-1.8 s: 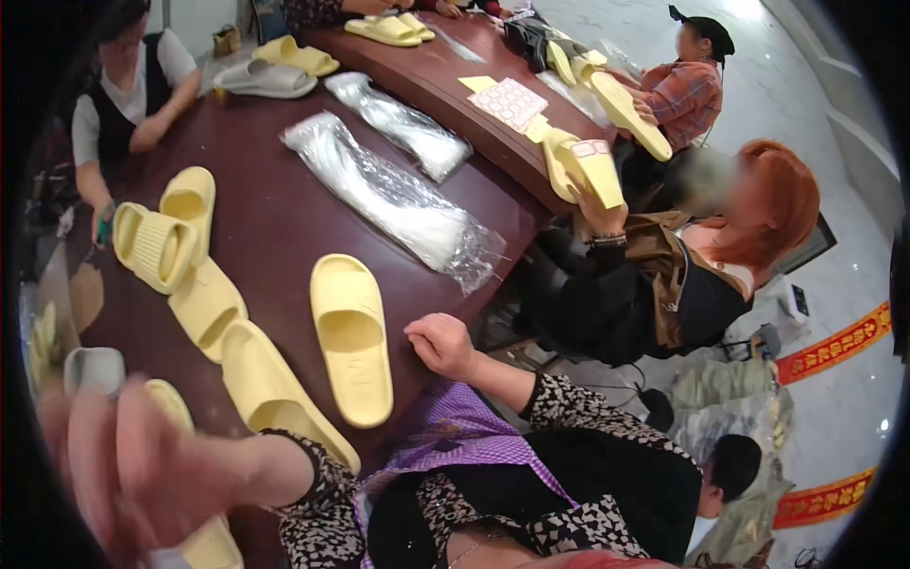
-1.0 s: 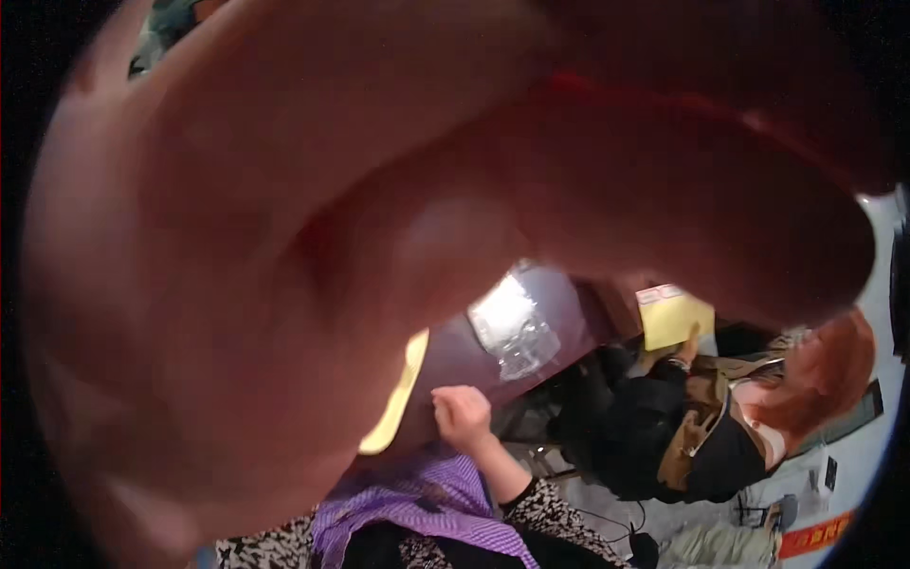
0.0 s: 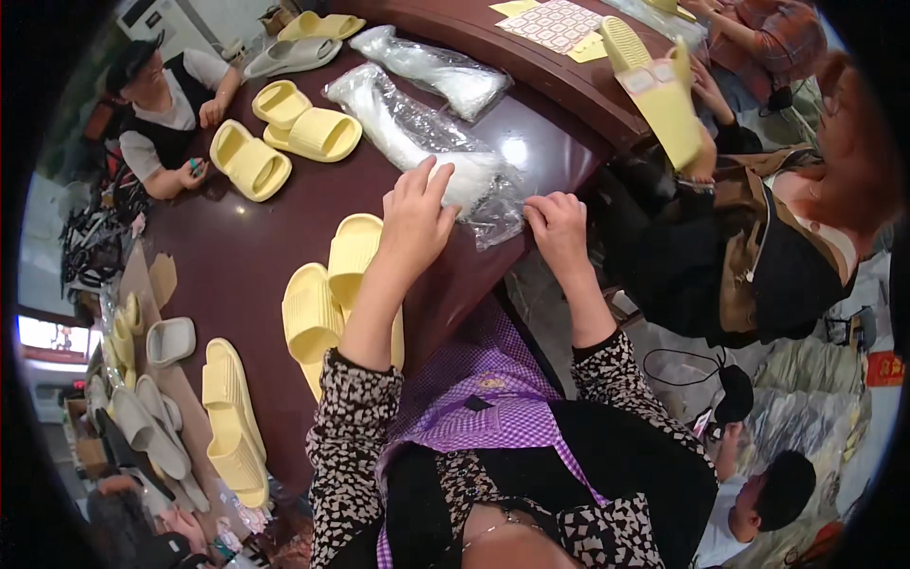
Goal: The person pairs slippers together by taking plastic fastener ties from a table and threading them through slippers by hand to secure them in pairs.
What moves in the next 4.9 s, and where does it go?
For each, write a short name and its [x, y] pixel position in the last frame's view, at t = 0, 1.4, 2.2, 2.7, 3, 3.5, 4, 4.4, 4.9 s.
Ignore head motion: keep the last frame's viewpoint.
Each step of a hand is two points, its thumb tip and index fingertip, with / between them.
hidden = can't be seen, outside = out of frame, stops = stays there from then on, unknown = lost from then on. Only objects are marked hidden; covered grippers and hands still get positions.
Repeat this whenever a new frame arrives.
thin clear plastic tie: hidden [687, 216] [503, 288] [413, 328] [402, 379] [407, 334] [383, 291] [347, 286] [320, 252]
left hand: [457, 206]/[447, 167] [463, 199]/[444, 156] [437, 311]/[434, 296] [374, 401]/[372, 399] [367, 411]/[365, 415] [367, 372]/[366, 383] [371, 342]/[367, 357] [352, 342]/[349, 348] [321, 339]/[321, 336]
right hand: [529, 210]/[532, 204] [750, 281]/[745, 280] [581, 268]/[583, 266] [432, 277]/[429, 275] [391, 303]/[393, 299] [388, 260]/[382, 258] [376, 210]/[377, 206] [348, 228]/[352, 222] [319, 197]/[324, 193]

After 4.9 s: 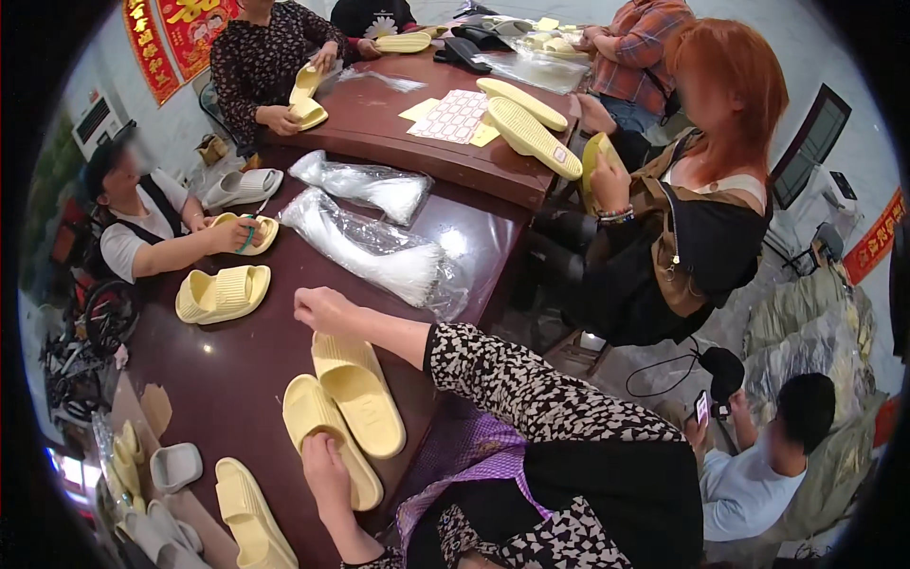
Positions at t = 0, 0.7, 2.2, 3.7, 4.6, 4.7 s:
yellow slide slipper: [324, 430] [327, 449] [328, 459] stops
thin clear plastic tie: [310, 363] [264, 410] [267, 367] [285, 382] [284, 398] [283, 396]
left hand: [329, 442]/[329, 440] [324, 434]/[322, 431] [265, 371]/[263, 365] [284, 387]/[288, 385] [281, 397]/[283, 400] [281, 397]/[283, 400]
right hand: [298, 313]/[302, 310] [277, 410]/[277, 411] [287, 387]/[282, 387] [292, 378]/[286, 376] [289, 396]/[285, 386] [289, 398]/[285, 387]

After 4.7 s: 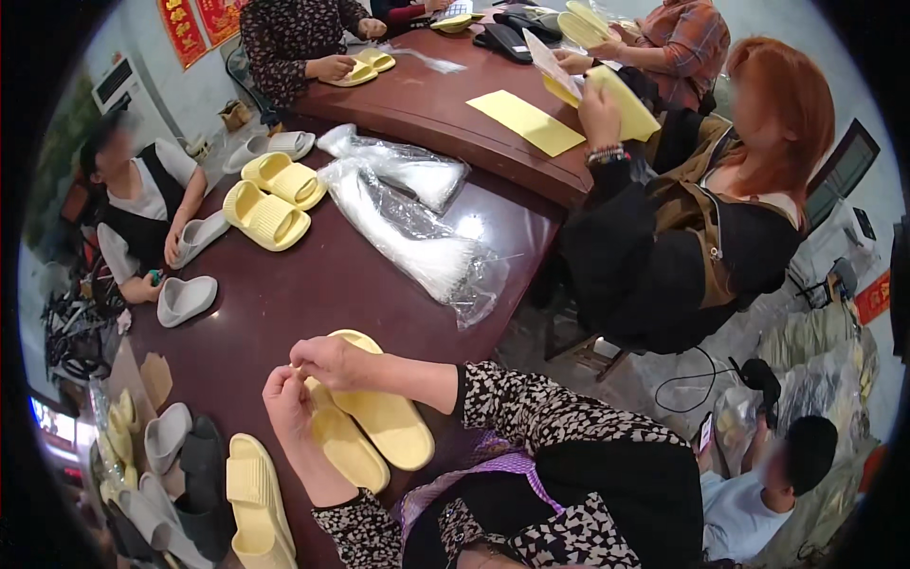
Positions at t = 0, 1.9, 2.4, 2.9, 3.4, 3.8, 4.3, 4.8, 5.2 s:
yellow slide slipper: [253, 484] [253, 484] [300, 419] [360, 359] stops
yellow slide slipper: [262, 545] [260, 546] [275, 485] [298, 435] [330, 412] [327, 415] [314, 410] stops
left hand: [294, 368]/[295, 372] [290, 526]/[276, 523] [302, 493]/[293, 486] [325, 455]/[323, 456] [323, 445]/[317, 441] [343, 443]/[332, 431] [375, 436]/[367, 424] [381, 428]/[375, 417] [378, 428]/[372, 416]
right hand: [304, 371]/[301, 360] [385, 272]/[382, 269] [355, 376]/[351, 364] [386, 312]/[381, 308] [330, 286]/[333, 280] [411, 267]/[411, 252] [501, 278]/[502, 268] [492, 276]/[495, 268] [493, 280]/[493, 269]

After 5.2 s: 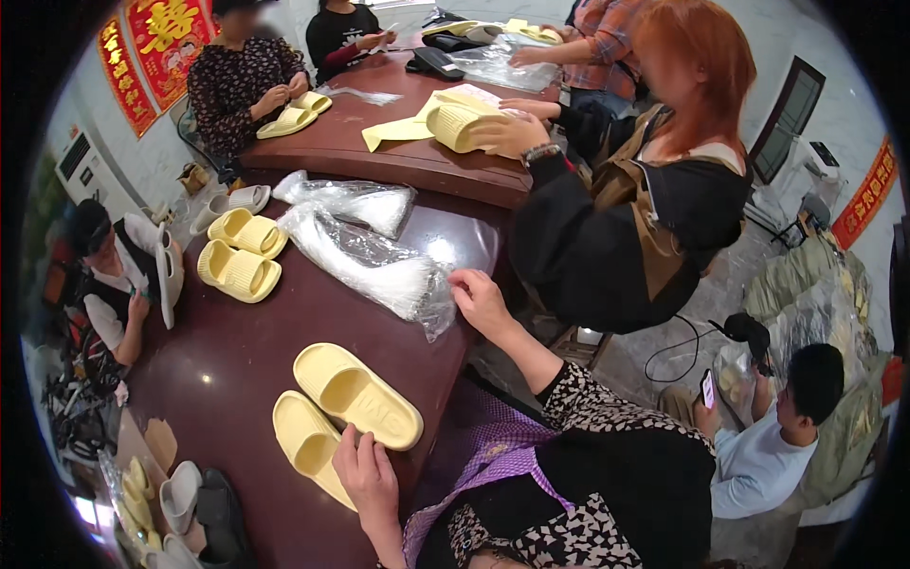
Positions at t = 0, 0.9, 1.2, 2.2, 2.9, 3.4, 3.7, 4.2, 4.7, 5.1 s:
thin clear plastic tie: hidden hidden hidden hidden [437, 292] [449, 289] [456, 291] [508, 269] [483, 265] [419, 379]
left hand: [375, 446]/[367, 436] [360, 423]/[355, 417] [363, 432]/[359, 425] [415, 330]/[409, 298] [412, 297]/[414, 274] [412, 290]/[412, 268] [415, 287]/[411, 267] [411, 280]/[406, 261] [407, 288]/[387, 264] [339, 396]/[352, 377]
right hand: [454, 287]/[452, 277] [411, 309]/[409, 302] [416, 310]/[415, 302] [421, 303]/[426, 302] [454, 293]/[456, 292] [466, 271]/[464, 274] [487, 277]/[486, 281] [612, 247]/[610, 260] [665, 245]/[655, 252] [480, 318]/[472, 324]

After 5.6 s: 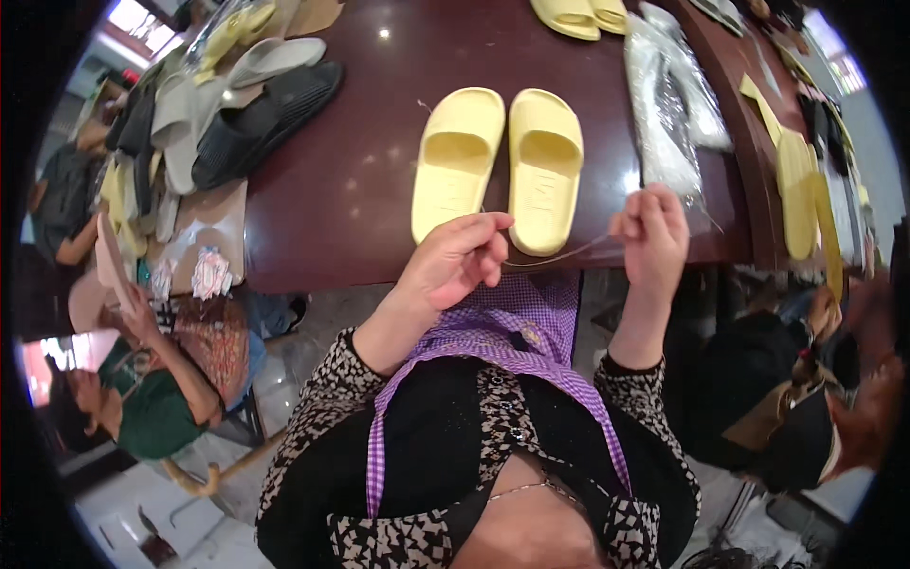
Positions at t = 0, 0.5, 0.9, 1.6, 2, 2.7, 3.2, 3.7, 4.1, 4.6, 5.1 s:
thin clear plastic tie: [557, 257] [524, 271] [519, 233] [557, 169] [545, 132] [495, 63] [450, 94] [472, 69] [489, 96] [505, 82] [502, 90]
left hand: [487, 220]/[507, 224] [466, 276]/[487, 283] [480, 246]/[502, 256] [488, 175]/[505, 175] [499, 165]/[516, 167] [476, 150]/[490, 155] [475, 140]/[483, 142] [462, 143]/[472, 143] [489, 79]/[490, 81] [497, 74]/[500, 77] [495, 86]/[501, 89]
right hand: [649, 196]/[643, 189] [580, 169]/[577, 165] [558, 172]/[557, 154] [599, 132]/[600, 126] [563, 107]/[576, 108] [503, 71]/[504, 71] [458, 99]/[454, 100] [481, 84]/[478, 83] [498, 100]/[495, 99] [521, 91]/[516, 86] [509, 98]/[507, 93]

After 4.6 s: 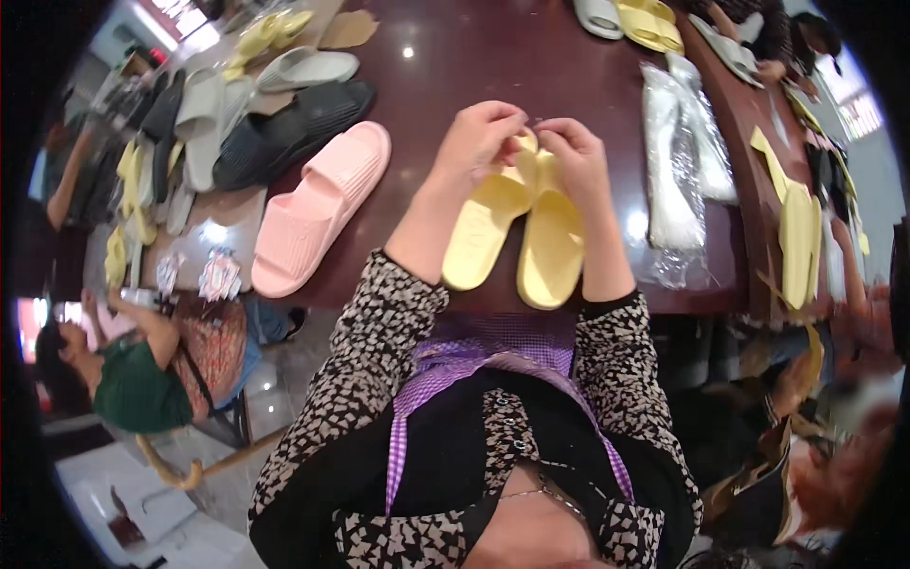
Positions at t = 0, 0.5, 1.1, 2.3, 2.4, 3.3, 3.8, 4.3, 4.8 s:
yellow slide slipper: [552, 230] [552, 230] [552, 230] [552, 230] [552, 230] [563, 233] [589, 211] [822, 223] [821, 207]
yellow slide slipper: [488, 216] [488, 216] [488, 216] [488, 216] [488, 216] [488, 216] [526, 222] [794, 189] [802, 178]
thin clear plastic tie: [532, 125] [528, 133] [524, 134] [521, 139] [521, 140] [542, 135] [536, 137] hidden hidden
left hand: [525, 118]/[528, 120] [522, 128]/[527, 132] [516, 131]/[522, 134] [514, 136]/[519, 140] [514, 137]/[519, 142] [439, 140]/[436, 124] [442, 206]/[448, 192] [420, 319]/[433, 314] [412, 319]/[417, 316]
right hand: [546, 135]/[541, 130] [534, 141]/[532, 136] [529, 143]/[529, 141] unknown

